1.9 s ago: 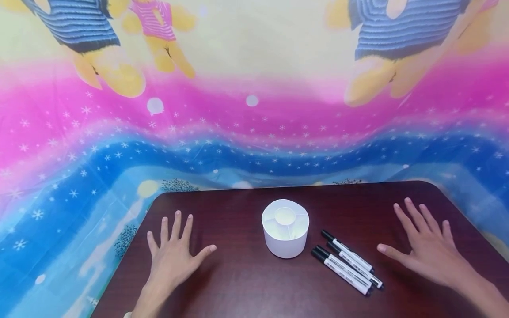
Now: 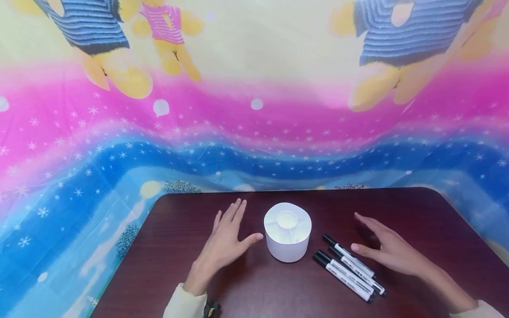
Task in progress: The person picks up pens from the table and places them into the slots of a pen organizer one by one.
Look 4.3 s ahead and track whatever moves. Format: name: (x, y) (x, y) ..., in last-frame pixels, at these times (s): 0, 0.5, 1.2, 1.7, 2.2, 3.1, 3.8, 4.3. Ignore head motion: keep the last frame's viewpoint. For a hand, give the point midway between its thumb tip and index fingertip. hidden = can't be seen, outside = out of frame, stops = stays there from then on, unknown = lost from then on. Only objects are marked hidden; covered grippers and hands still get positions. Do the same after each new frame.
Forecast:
white marker with black cap: (349, 256) (349, 256) (349, 256) (349, 256) (349, 256) (349, 240) (343, 217) (338, 205)
left hand: (256, 218) (266, 221) (274, 223) (277, 224) unknown
right hand: (358, 230) (352, 236) (352, 244) (352, 252) (353, 257) (352, 241) (346, 217) (340, 209)

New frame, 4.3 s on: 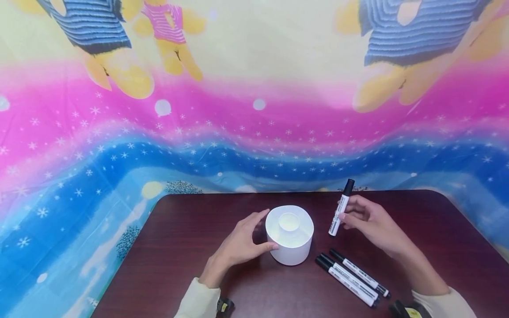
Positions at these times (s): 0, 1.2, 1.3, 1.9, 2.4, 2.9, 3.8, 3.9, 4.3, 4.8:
white marker with black cap: (341, 208) (329, 202) (328, 202) (321, 208) (319, 210) (315, 212) (306, 219) (302, 215) stops
right hand: (344, 212) (328, 206) (327, 207) (322, 211) (319, 212) (317, 217) (314, 219) (314, 218) (315, 218) (320, 218)

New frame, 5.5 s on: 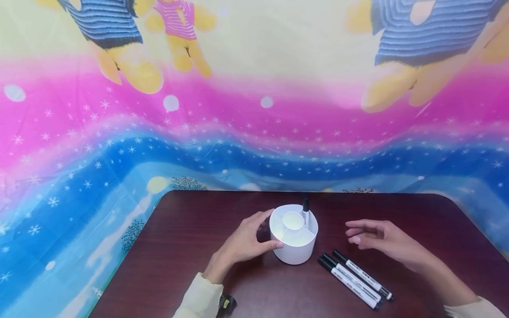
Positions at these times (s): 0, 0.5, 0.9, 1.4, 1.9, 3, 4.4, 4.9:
white marker with black cap: (363, 275) (363, 275) (363, 275) (363, 275) (363, 275) (367, 269) (348, 225) (343, 208)
right hand: (355, 233) (370, 245) (370, 253) (367, 259) (360, 266) (363, 263) (352, 217) (349, 207)

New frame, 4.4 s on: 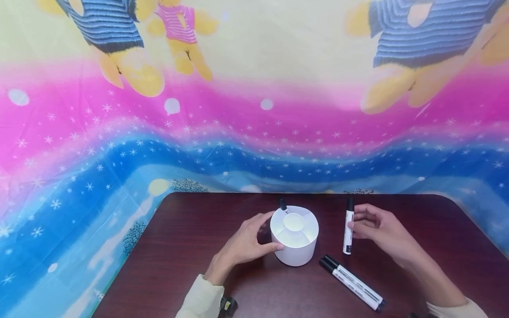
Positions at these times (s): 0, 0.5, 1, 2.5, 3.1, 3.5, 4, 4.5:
white marker with black cap: (348, 226) (344, 209) (337, 200) (328, 211) (326, 214) (323, 217) (282, 209) (282, 209)
right hand: (352, 218) (349, 208) (341, 202) (332, 210) (330, 211) (325, 215) (325, 213) (329, 210)

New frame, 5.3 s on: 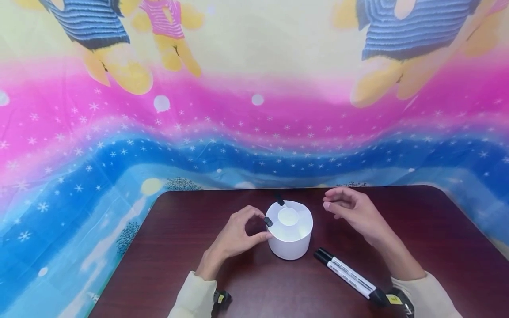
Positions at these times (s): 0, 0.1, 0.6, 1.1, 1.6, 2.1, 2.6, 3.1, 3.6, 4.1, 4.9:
white marker with black cap: (348, 269) (348, 269) (348, 269) (348, 269) (348, 269) (348, 269) (348, 269) (348, 270) (350, 259) (347, 235) (331, 201)
right hand: (328, 202) (330, 202) (346, 219) (356, 241) (354, 251) (352, 255) (348, 262) (345, 266) (348, 254) (345, 227) (335, 201)

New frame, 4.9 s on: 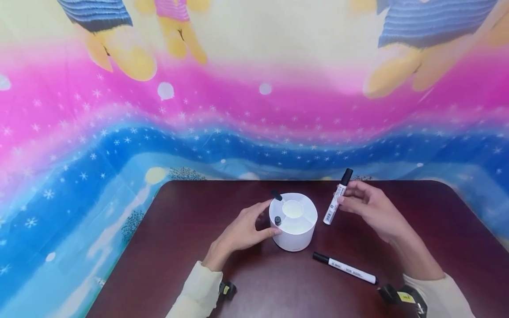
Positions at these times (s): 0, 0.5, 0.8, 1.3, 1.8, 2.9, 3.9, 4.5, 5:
white marker with black cap: (338, 196) (333, 189) (332, 189) (331, 190) (333, 191) (332, 189) (321, 197) (300, 196) (300, 196)
right hand: (341, 196) (339, 189) (340, 186) (338, 189) (338, 189) (336, 192) (323, 200) (324, 196) (334, 192)

